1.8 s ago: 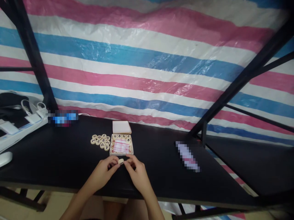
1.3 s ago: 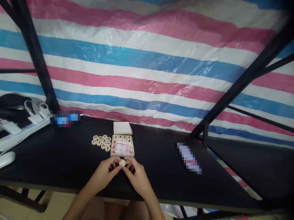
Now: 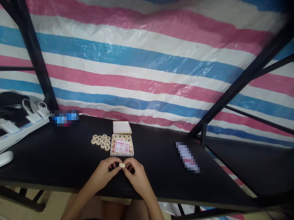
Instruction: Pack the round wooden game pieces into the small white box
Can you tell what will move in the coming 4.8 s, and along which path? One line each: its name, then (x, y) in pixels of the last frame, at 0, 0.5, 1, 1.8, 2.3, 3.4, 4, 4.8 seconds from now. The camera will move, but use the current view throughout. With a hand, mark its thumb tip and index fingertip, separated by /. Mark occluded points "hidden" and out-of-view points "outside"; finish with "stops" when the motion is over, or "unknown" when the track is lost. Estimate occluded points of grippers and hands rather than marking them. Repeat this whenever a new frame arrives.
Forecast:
round wooden game piece: (122, 165) (126, 149) (127, 141) (129, 142) stops
round wooden game piece: (107, 148) (107, 148) (107, 148) (107, 148) (107, 148) (121, 165) (122, 165) (122, 168)
left hand: (120, 167)/(123, 164) (116, 162)/(120, 154) (116, 163)/(120, 161) (116, 163)/(120, 162) (108, 154)/(112, 153) (119, 169)/(122, 169) (121, 168)/(124, 164) (121, 171)/(125, 164)
right hand: (125, 167)/(123, 166) (128, 151)/(126, 146) (127, 139)/(127, 141) (125, 143)/(123, 143) (132, 160)/(128, 160) (124, 166)/(120, 165) (123, 168)/(123, 166) (124, 165)/(125, 170)

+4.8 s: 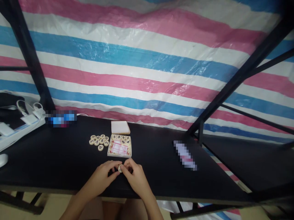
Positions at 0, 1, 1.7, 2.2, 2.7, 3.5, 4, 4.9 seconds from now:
round wooden game piece: (120, 168) (121, 167) (120, 168) (120, 167) (119, 169) (114, 144) (119, 141) (119, 141)
round wooden game piece: (101, 147) (101, 147) (101, 147) (101, 147) (101, 147) hidden hidden (104, 155)
left hand: (119, 171)/(123, 164) (118, 170)/(123, 163) (119, 170)/(123, 164) (118, 169)/(121, 162) (119, 173)/(122, 171) (114, 144)/(114, 146) (119, 141)/(117, 142) (102, 158)/(104, 154)
right hand: (122, 165)/(123, 170) (121, 168)/(122, 169) (122, 166)/(123, 169) (123, 168)/(121, 165) (123, 172)/(121, 172) (125, 167)/(122, 164) stops

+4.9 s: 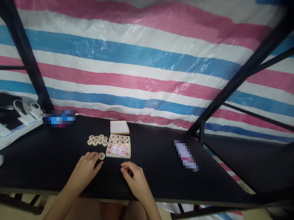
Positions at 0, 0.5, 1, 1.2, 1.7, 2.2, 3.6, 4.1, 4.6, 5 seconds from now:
round wooden game piece: (102, 156) (120, 168) (119, 166) (119, 167) (119, 167) (119, 167) (119, 167) (120, 169) (120, 169) (110, 143)
left hand: (100, 159)/(102, 155) (119, 171)/(122, 163) (116, 167)/(118, 166) (117, 170)/(121, 166) (118, 170)/(122, 165) (118, 171)/(122, 164) (117, 170)/(122, 165) (117, 171)/(121, 167) (117, 171)/(121, 170) (112, 146)/(114, 142)

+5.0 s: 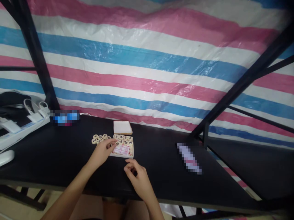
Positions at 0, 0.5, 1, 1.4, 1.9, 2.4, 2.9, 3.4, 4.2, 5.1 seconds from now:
round wooden game piece: (99, 142) (99, 142) (99, 142) (99, 142) (99, 142) (99, 142) (100, 144) (108, 149) (125, 161) (122, 162)
left hand: (115, 145)/(118, 142) (117, 142)/(118, 143) (120, 149)/(122, 149) (123, 151)/(124, 150) (123, 151)/(124, 150) (119, 148)/(122, 146) (99, 149)/(100, 146) (98, 147)/(100, 146) (125, 164)/(126, 161) (121, 161)/(121, 158)
right hand: (126, 168)/(124, 162) (127, 167)/(124, 164) (125, 152)/(122, 149) (125, 152)/(123, 144) (125, 153)/(123, 147) (130, 156)/(126, 151) (129, 163)/(125, 162) (129, 163)/(125, 162) (127, 163)/(124, 166) (124, 162)/(124, 169)

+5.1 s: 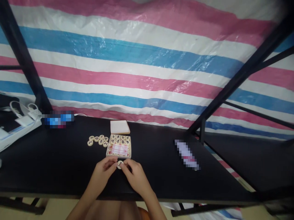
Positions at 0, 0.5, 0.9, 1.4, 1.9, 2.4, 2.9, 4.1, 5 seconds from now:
round wooden game piece: (120, 164) (122, 164) (122, 164) (122, 164) (122, 154) (125, 151) (129, 147) stops
round wooden game piece: (90, 143) (90, 143) (90, 143) (90, 143) (90, 143) (90, 143) (89, 144) (122, 166) (122, 163)
left hand: (119, 164)/(119, 160) (121, 164)/(120, 161) (121, 162)/(121, 173) (122, 167)/(123, 162) (122, 157)/(123, 155) (128, 152)/(132, 150) (90, 146)/(88, 144) (121, 164)/(125, 163) (120, 163)/(123, 162)
right hand: (122, 165)/(123, 171) (123, 163)/(122, 168) (124, 164)/(122, 165) (124, 166)/(120, 163) (131, 162)/(128, 154) (131, 161)/(127, 157) (131, 161)/(127, 158) (125, 164)/(119, 161) (125, 167)/(121, 158)

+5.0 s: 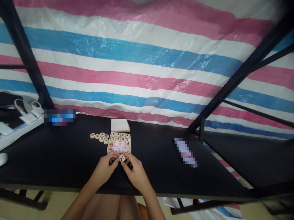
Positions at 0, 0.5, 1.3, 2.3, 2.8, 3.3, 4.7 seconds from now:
round wooden game piece: (122, 158) (123, 160) (123, 159) (122, 158) (122, 160) (122, 158) (124, 143)
left hand: (119, 158)/(122, 158) (123, 159)/(122, 164) (123, 162)/(123, 159) (119, 161)/(122, 159) (118, 163)/(122, 164) (120, 162)/(123, 156) (90, 142)/(92, 140)
right hand: (124, 162)/(121, 154) (126, 164)/(125, 166) (126, 162)/(123, 161) (126, 161)/(122, 157) (125, 162)/(123, 163) (124, 160)/(122, 158) (128, 158)/(124, 155)

